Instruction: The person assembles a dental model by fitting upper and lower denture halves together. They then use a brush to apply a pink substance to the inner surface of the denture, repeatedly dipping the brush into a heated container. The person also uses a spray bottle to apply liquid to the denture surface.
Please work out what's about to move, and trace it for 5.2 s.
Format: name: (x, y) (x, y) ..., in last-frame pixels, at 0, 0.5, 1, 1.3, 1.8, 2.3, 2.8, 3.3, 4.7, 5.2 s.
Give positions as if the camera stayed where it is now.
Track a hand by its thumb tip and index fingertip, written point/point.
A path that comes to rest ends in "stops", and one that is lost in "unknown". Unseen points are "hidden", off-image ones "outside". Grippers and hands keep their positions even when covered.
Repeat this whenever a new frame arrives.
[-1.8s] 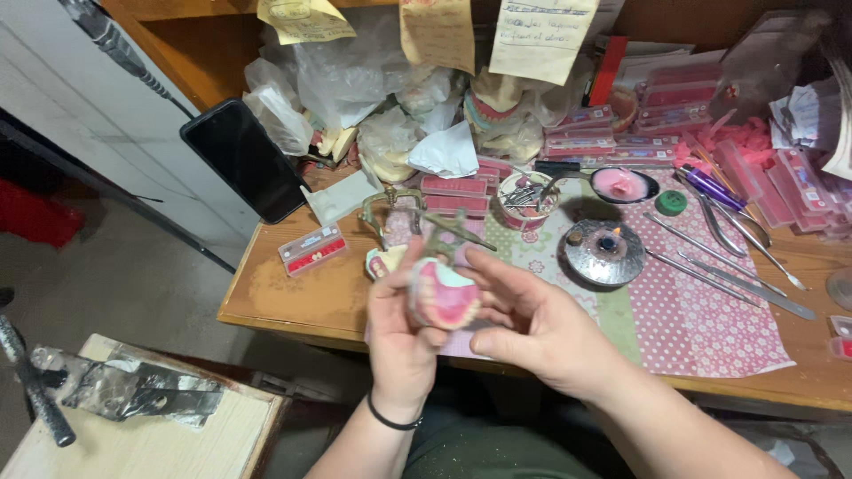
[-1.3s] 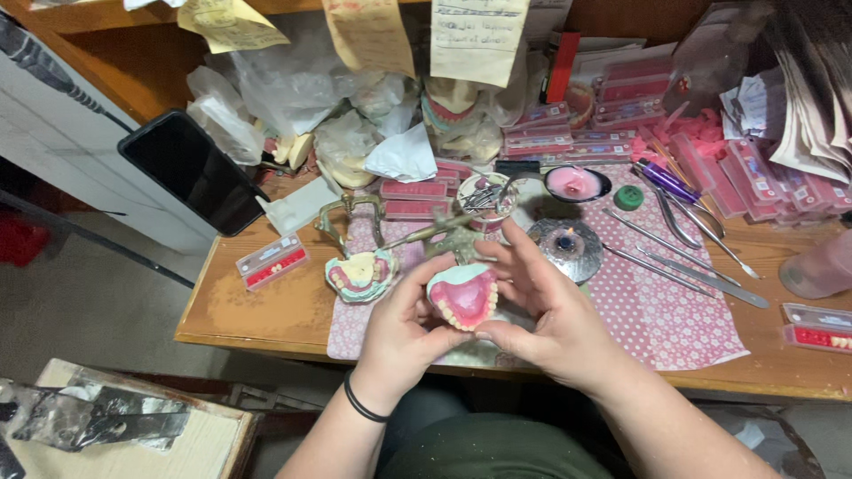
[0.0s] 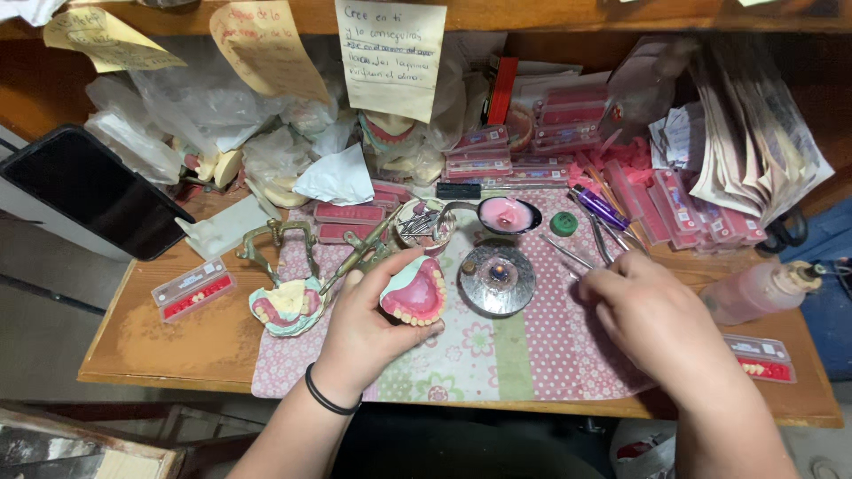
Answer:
pink upper denture on plaster cast with brass articulator: (413, 291) (419, 291) (424, 297) (429, 304) stops
metal wax spatula: (569, 289) (559, 286) (573, 293) (574, 293) (565, 294) (573, 298) (566, 295) (567, 315) (494, 368) (499, 370)
left hand: (438, 329)/(420, 250) (446, 333)/(431, 256) (443, 339)/(436, 263) (446, 349)/(447, 267) (444, 352)/(442, 268) (439, 351)/(441, 269) (439, 350)/(435, 270) stops
right hand: (595, 304)/(583, 296) (551, 287)/(543, 263) (574, 288)/(554, 283) (575, 288)/(554, 283) (577, 287)/(552, 283) (577, 292)/(551, 286) (575, 292)/(551, 286) (566, 313)/(541, 287) (480, 362)/(458, 356) (493, 361)/(473, 363)

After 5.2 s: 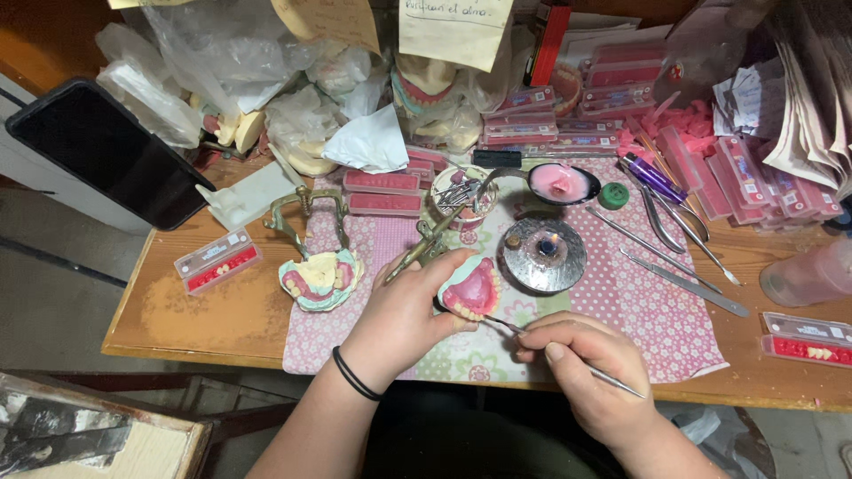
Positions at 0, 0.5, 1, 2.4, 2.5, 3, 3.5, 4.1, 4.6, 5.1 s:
metal wax spatula: (562, 355) (556, 365) (572, 349) (564, 345) (563, 349) (555, 347) (552, 344) (570, 343) (559, 336) (517, 297)
right hand: (549, 345)/(523, 346) (539, 357)/(513, 347) (556, 342)/(530, 346) (550, 336)/(535, 355) (548, 338)/(533, 358) (543, 334)/(522, 354) (542, 335)/(521, 355) (555, 335)/(546, 359) (544, 322)/(521, 346) (488, 314)/(501, 302)

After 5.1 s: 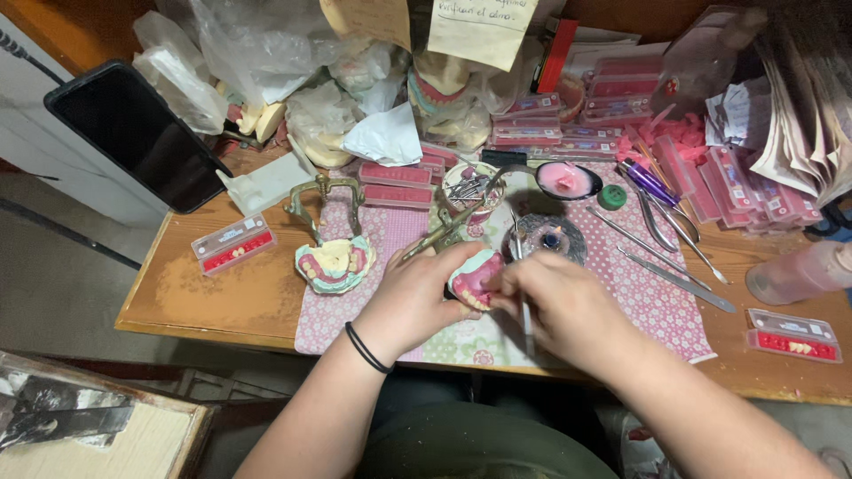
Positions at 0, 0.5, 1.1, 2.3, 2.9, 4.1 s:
metal wax spatula: (522, 286) (505, 299) (501, 291) (520, 294) (667, 137) (659, 153)
right hand: (494, 301)/(507, 290) (485, 302)/(500, 309) (489, 294)/(496, 303) (491, 296)/(497, 296) (610, 166)/(653, 150) (621, 163)/(636, 156)

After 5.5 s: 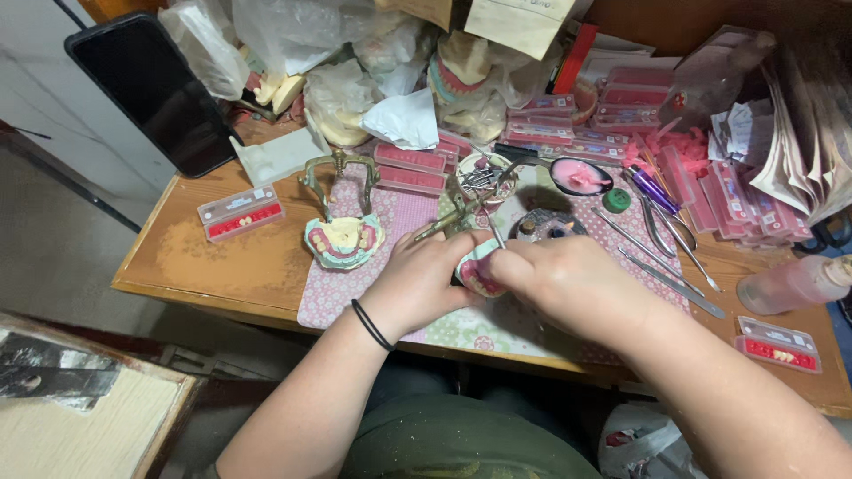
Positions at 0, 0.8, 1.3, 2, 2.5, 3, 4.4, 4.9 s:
pink upper denture on plaster cast with brass articulator: (479, 269) (485, 267) (483, 258) (450, 237) (454, 248) (455, 247) (495, 229) (495, 232)
metal wax spatula: (506, 255) (678, 120) (712, 194) (604, 286) (637, 250) (637, 266) stops
plastic squeeze torch bottle with pink liquid: (793, 285) (793, 285) (793, 285) (793, 285) (793, 285) (793, 285) (557, 291) (566, 267)
round metal alcohol burner: (549, 233) (549, 233) (549, 233) (567, 211) (554, 213) stops
left hand: (487, 305)/(492, 237) (485, 304)/(493, 234) (485, 300)/(491, 226) (476, 277)/(455, 199) (473, 287)/(460, 222) (471, 288)/(458, 223) (485, 263)/(486, 185) (481, 267)/(488, 189)
right hand: (500, 274)/(504, 274) (633, 162)/(657, 137) (718, 209)/(709, 152) (560, 318)/(591, 305) (641, 265)/(638, 256) (783, 309)/(773, 314) (526, 323)/(556, 274) (535, 294)/(571, 243)

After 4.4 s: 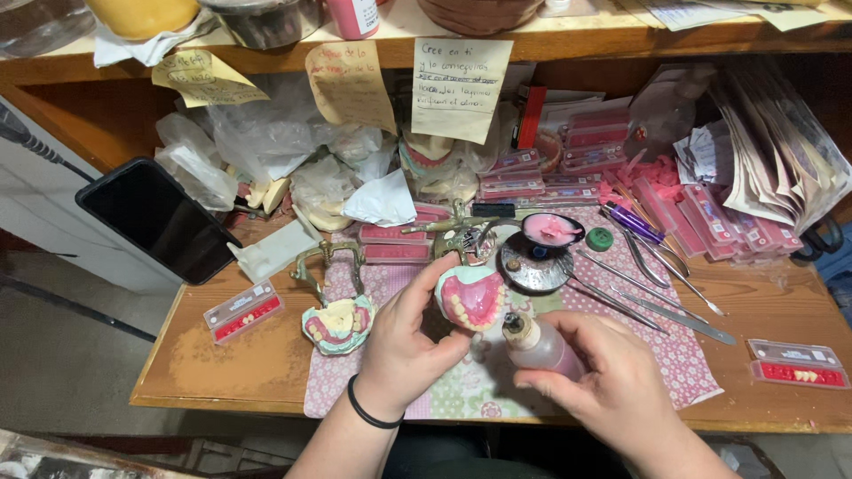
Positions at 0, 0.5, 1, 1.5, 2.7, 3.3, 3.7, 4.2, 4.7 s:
pink upper denture on plaster cast with brass articulator: (470, 297) (471, 300) (468, 300) (466, 297) (459, 293) (453, 294) stops
plastic squeeze torch bottle with pink liquid: (542, 347) (546, 323) (544, 319) (541, 323) (535, 344) (535, 344) (497, 357) (503, 356) (514, 357)
left hand: (467, 330)/(454, 257) (464, 335)/(456, 261) (469, 335)/(455, 265) (474, 333)/(450, 264) (467, 330)/(437, 273) (453, 329)/(440, 255) (452, 317)/(444, 261) (451, 322)/(441, 259) (454, 325)/(436, 258)
right hand: (517, 385)/(539, 329) (521, 353)/(547, 297) (523, 347)/(547, 301) (516, 357)/(543, 300) (513, 378)/(535, 329) (517, 376)/(539, 318) (478, 389)/(501, 331) (487, 388)/(510, 338) (495, 388)/(517, 337)

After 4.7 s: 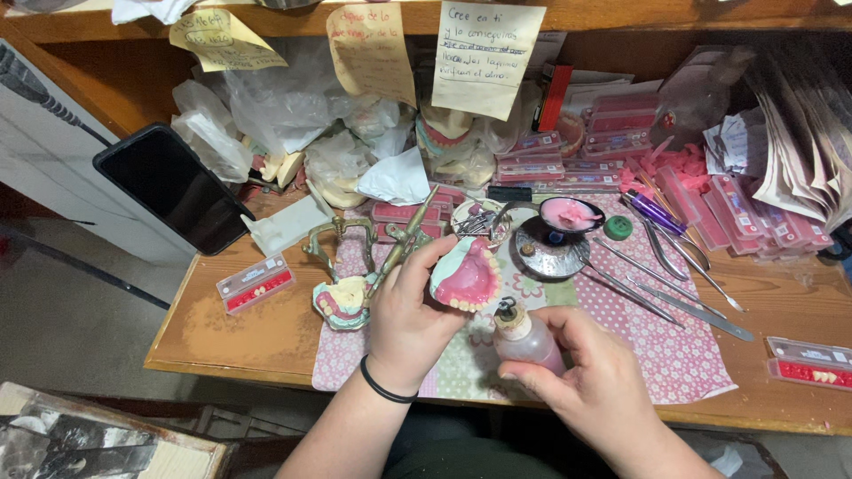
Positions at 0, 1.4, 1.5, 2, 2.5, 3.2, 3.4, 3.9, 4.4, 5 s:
pink upper denture on plaster cast with brass articulator: (465, 274) (474, 283) (471, 282) (479, 284) (480, 282) (470, 277) (474, 276) (490, 282) (488, 280) (490, 288)
metal wax spatula: (634, 295) (634, 295) (634, 295) (634, 295) (634, 295) (634, 295) (634, 295) (627, 292) (635, 285) (653, 274)
plastic squeeze torch bottle with pink liquid: (526, 343) (550, 315) (555, 316) (530, 329) (584, 315) (813, 286) stops
left hand: (465, 309)/(451, 240) (472, 321)/(461, 236) (474, 323)/(457, 238) (484, 320)/(465, 260) (483, 319)/(462, 257) (477, 313)/(448, 249) (484, 312)/(455, 249) (494, 319)/(471, 254) (486, 317)/(467, 252) (488, 327)/(469, 263)
right hand: (504, 373)/(529, 324) (525, 345)/(555, 295) (532, 347)/(563, 291) (504, 366)/(538, 302) (562, 344)/(593, 294) (803, 304)/(807, 271) (835, 303)/outside (643, 312)/(639, 312) (601, 291)/(588, 277) (634, 262)/(610, 248)

